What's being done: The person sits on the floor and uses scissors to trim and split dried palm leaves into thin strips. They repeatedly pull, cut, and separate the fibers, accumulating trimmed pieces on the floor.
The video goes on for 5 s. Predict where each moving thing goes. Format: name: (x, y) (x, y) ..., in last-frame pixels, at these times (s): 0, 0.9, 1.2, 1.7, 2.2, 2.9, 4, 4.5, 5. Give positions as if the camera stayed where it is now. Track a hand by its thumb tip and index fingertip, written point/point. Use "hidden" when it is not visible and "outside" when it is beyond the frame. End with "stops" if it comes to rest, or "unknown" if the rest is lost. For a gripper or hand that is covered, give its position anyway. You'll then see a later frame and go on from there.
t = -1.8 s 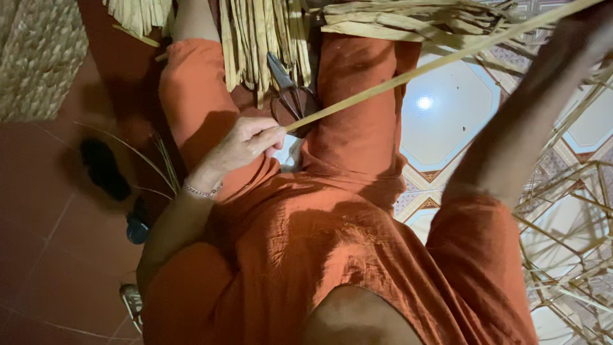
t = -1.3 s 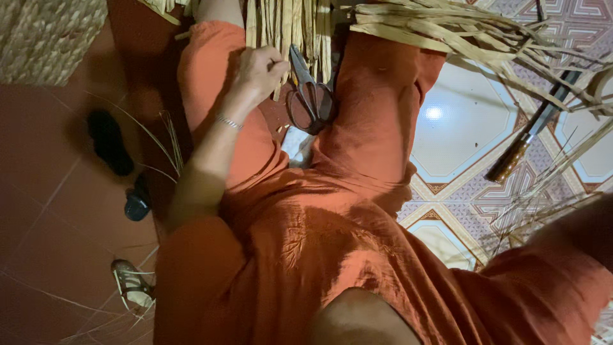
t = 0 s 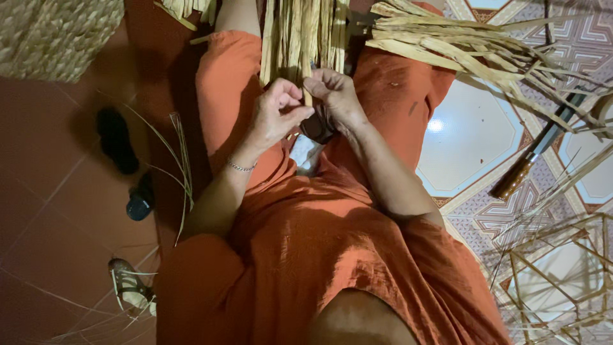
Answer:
dried palm leaf strip: (306, 62) (297, 54) (309, 63) (320, 81) (342, 89) (389, 76) (319, 81) (316, 84) (314, 98)
left hand: (305, 103)/(296, 93) (273, 35)/(269, 30) (278, 51)/(272, 47) (322, 83)/(313, 57) (336, 100)/(336, 99) (361, 101)/(357, 106) (307, 74)/(312, 66) (302, 78)/(309, 65) (306, 103)/(303, 106)
right hand: (309, 80)/(307, 82) (337, 98)/(333, 73) (343, 91)/(345, 68) (354, 88)/(360, 93) (355, 89)/(360, 90) (471, 18)/(454, 22) (368, 102)/(366, 87) (350, 109)/(341, 109) (345, 100)/(347, 97)

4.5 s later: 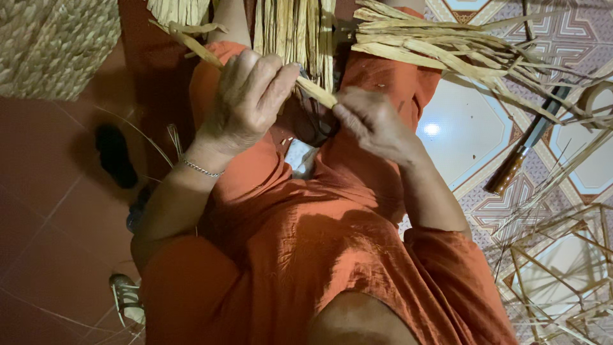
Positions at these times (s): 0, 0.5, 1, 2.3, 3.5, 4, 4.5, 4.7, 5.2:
dried palm leaf strip: (302, 83) (301, 98) (303, 92) (313, 100) (306, 92) (316, 87) (306, 83) (318, 89) (324, 100)
left hand: (288, 79)/(293, 65) (294, 103)/(291, 107) (298, 91)/(293, 83) (307, 101)/(312, 98) (316, 104)/(311, 72) (308, 87)/(305, 87) (309, 90)/(300, 76) (311, 92)/(308, 87) (323, 112)/(325, 89)
right hand: (336, 107)/(328, 107) (331, 98)/(333, 95) (335, 105)/(330, 111) (327, 104)/(329, 98) (374, 72)/(372, 72) (347, 95)/(348, 94) (331, 97)/(338, 89) (336, 95)/(340, 89) (335, 94)/(338, 88)

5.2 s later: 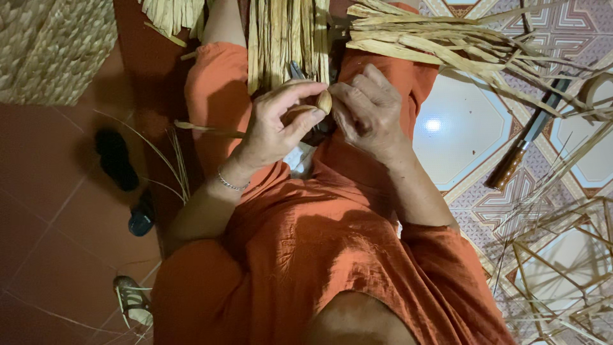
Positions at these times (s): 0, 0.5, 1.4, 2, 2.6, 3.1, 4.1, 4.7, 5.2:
dried palm leaf strip: (321, 102) (318, 99) (326, 97) (310, 86) (274, 61) (456, 66) hidden hidden hidden
black metal scissors: (308, 100) (308, 100) (308, 100) (308, 100) (308, 100) (308, 100) (298, 97) (295, 102) (297, 109)
left hand: (320, 114)/(321, 91) (316, 95)/(318, 90) (306, 120)/(302, 120) (309, 98)/(305, 92) (140, 20)/(124, 10) (351, 47)/(350, 40) (288, 56)/(286, 62) (280, 31)/(281, 37) (257, 36)/(266, 35)
right hand: (331, 96)/(334, 89) (327, 98)/(329, 90) (395, 44)/(391, 47) (325, 70)/(318, 55) (418, 104)/(412, 101) (566, 69)/(585, 51) (299, 115)/(309, 96) (308, 121)/(304, 109) (309, 115)/(305, 101)

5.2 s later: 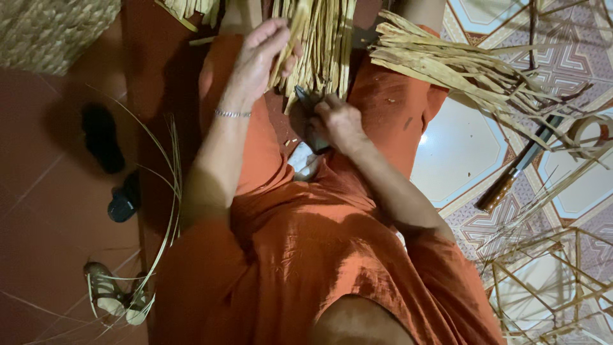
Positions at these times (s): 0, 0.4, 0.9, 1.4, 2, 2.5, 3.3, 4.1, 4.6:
dried palm leaf strip: (295, 34) (315, 83) (320, 102) (343, 107) (347, 110) (348, 113) (349, 114) (358, 123) (358, 123)
black metal scissors: (311, 110) (338, 125) stops
left hand: (286, 32)/(296, 32) (305, 88)/(310, 84) (269, 94)/(267, 85) (310, 95)/(317, 88) (318, 122)/(316, 125) (328, 104)/(322, 108) (334, 114)/(332, 105) (349, 137)/(360, 110) (352, 123)/(351, 118)
right hand: (321, 117)/(319, 103) (375, 65)/(341, 41) (375, 98)/(382, 79) (378, 123)/(374, 116) (370, 119)/(369, 111) (370, 121)/(366, 119) (359, 120)/(362, 113) (370, 116)/(374, 108) (363, 119)/(368, 111)

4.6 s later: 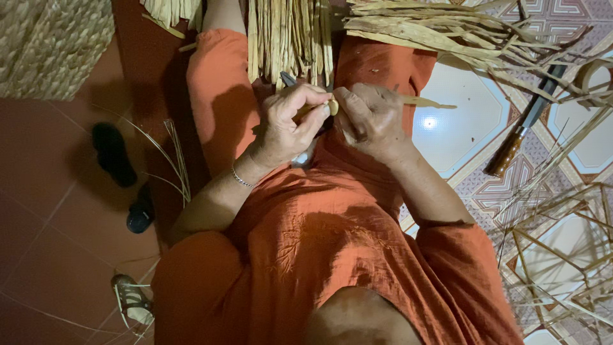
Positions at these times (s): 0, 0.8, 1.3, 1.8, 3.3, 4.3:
left hand: (326, 106)/(324, 101) (307, 101)/(315, 86) (306, 96)/(301, 96) (300, 94)/(303, 89) (316, 115)/(311, 125) (325, 121)/(322, 120)
right hand: (338, 101)/(339, 91) (355, 110)/(354, 93) (368, 111)/(363, 121) (345, 113)/(344, 103) (349, 102)/(346, 102) (347, 104)/(344, 104)

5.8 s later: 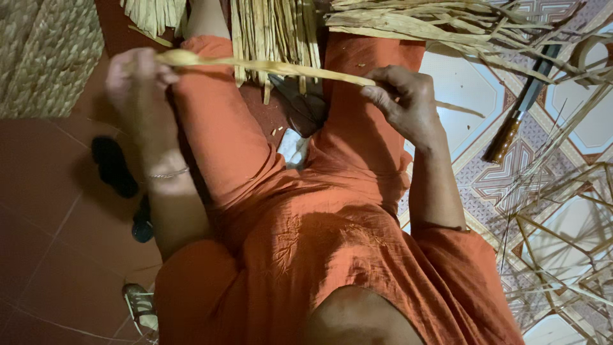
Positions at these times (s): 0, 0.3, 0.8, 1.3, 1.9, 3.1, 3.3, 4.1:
dried palm leaf strip: (306, 72) (295, 91) (309, 98) (312, 90) (309, 95) (315, 109) (316, 106) (332, 90)
left hand: (146, 55)/(149, 58) (143, 94)/(131, 85) (304, 105)/(299, 76) (290, 88)/(288, 91) (292, 90)/(287, 86) (307, 116)/(303, 116) (309, 116)/(313, 102) (297, 103)/(298, 90)
right hand: (361, 91)/(366, 78) (357, 90)/(357, 78) (338, 101)/(330, 84) (342, 96)/(342, 90) (326, 101)/(326, 97) (323, 105)/(323, 102) (324, 106)/(326, 102) (359, 84)/(367, 80)

